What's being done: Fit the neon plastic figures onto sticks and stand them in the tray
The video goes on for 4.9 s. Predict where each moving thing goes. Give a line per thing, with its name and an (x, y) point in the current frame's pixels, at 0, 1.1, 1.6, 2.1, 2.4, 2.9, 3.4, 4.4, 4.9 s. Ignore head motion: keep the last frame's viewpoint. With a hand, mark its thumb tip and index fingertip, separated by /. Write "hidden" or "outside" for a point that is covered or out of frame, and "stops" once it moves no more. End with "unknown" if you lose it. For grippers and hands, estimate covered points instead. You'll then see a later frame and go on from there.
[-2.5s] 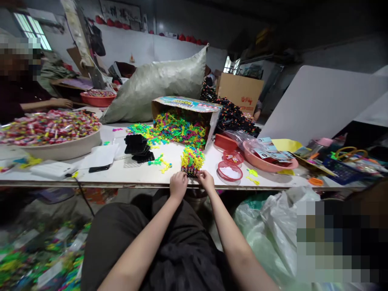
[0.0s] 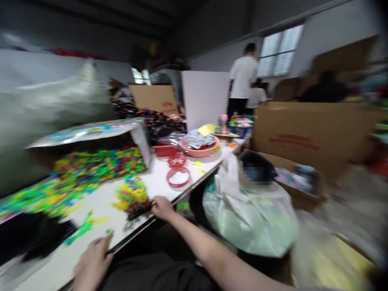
colorful candy stick with red tip: hidden hidden hidden hidden hidden outside outside (92, 288) (98, 290)
right hand: (153, 209)/(150, 206) (64, 264)/(61, 259) (68, 263)/(65, 256) (64, 263)/(61, 259) (62, 263)/(62, 257) outside/(59, 259) (72, 278)/(78, 279) outside outside

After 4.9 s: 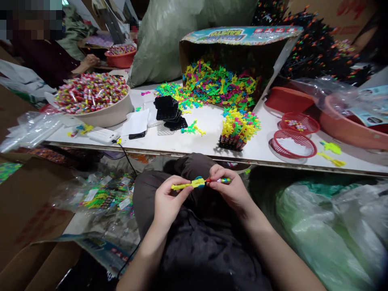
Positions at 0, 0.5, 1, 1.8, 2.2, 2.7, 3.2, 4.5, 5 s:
yellow and blue plastic figure: (192, 184) (196, 184) (198, 183) (192, 194) (191, 193) (190, 192) (191, 191) (196, 194) (205, 199)
colorful candy stick with red tip: (219, 180) (220, 182) (222, 181) (208, 187) (201, 183) (201, 183) (202, 183) (202, 184) (236, 195)
left hand: (191, 186)/(190, 184) (195, 187)/(193, 186) (197, 186)/(196, 183) (194, 197)/(196, 197) (191, 195)/(190, 204) (191, 194)/(187, 201) (192, 194)/(189, 202) (196, 197)/(194, 203) (188, 189)/(217, 208)
right hand: (209, 185)/(211, 182) (212, 188)/(215, 184) (214, 188)/(213, 180) (204, 195)/(205, 189) (198, 192)/(199, 186) (196, 192)/(199, 185) (197, 192)/(199, 185) (197, 194)/(200, 188) (227, 200)/(229, 194)

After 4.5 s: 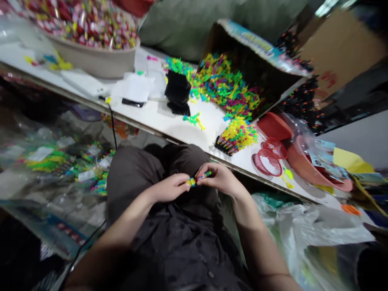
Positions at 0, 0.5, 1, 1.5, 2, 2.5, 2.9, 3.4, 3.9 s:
black tray of neon figure sticks: (236, 136) (236, 136) (236, 136) (243, 142) (246, 142) (248, 142) (247, 142) (237, 133) (237, 129)
yellow and blue plastic figure: (191, 183) (207, 189) (283, 155) (279, 156) (258, 147) (256, 148) hidden hidden hidden
colorful candy stick with red tip: (204, 175) (234, 192) (270, 178) (260, 165) (252, 158) (251, 156) (249, 155) hidden hidden
left hand: (192, 186)/(187, 191) (202, 177)/(216, 200) (228, 161)/(219, 150) (227, 173)/(232, 160) (226, 170)/(234, 159) (225, 170)/(234, 158) (225, 170)/(234, 159) (224, 156)/(225, 149) (232, 141)/(227, 141)
right hand: (198, 183)/(199, 178) (226, 195)/(227, 190) (271, 173)/(270, 169) (255, 166)/(255, 164) (251, 159)/(252, 156) (250, 154)/(251, 153) (246, 155)/(246, 155) (233, 152)/(232, 148) (241, 151)/(240, 148)

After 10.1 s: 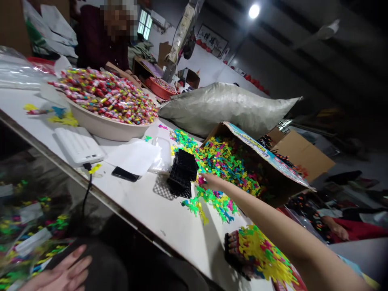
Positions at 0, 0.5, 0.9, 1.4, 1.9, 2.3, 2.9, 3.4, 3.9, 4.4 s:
pink and yellow plastic figure: (202, 180) (204, 152) (115, 232) (128, 229) (118, 223) (147, 178) (142, 183) (134, 187) stops
colorful candy stick with yellow end: hidden hidden hidden hidden (143, 121) (190, 179) (173, 186) (166, 188) (165, 189) (165, 191)
right hand: (202, 185)/(199, 174) (193, 163)/(188, 141) (92, 168)/(71, 153) (122, 112)/(131, 118) (144, 128)/(139, 136) (189, 177)/(189, 177) (166, 187)/(171, 182) (158, 191)/(164, 181) (158, 192)/(165, 182) (155, 195)/(163, 187)

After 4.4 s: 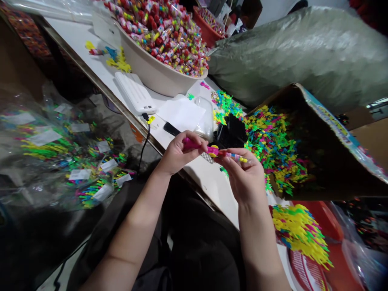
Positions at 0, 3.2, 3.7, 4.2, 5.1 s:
pink and yellow plastic figure: (202, 148) hidden hidden outside outside
colorful candy stick with yellow end: (234, 157) hidden hidden outside outside

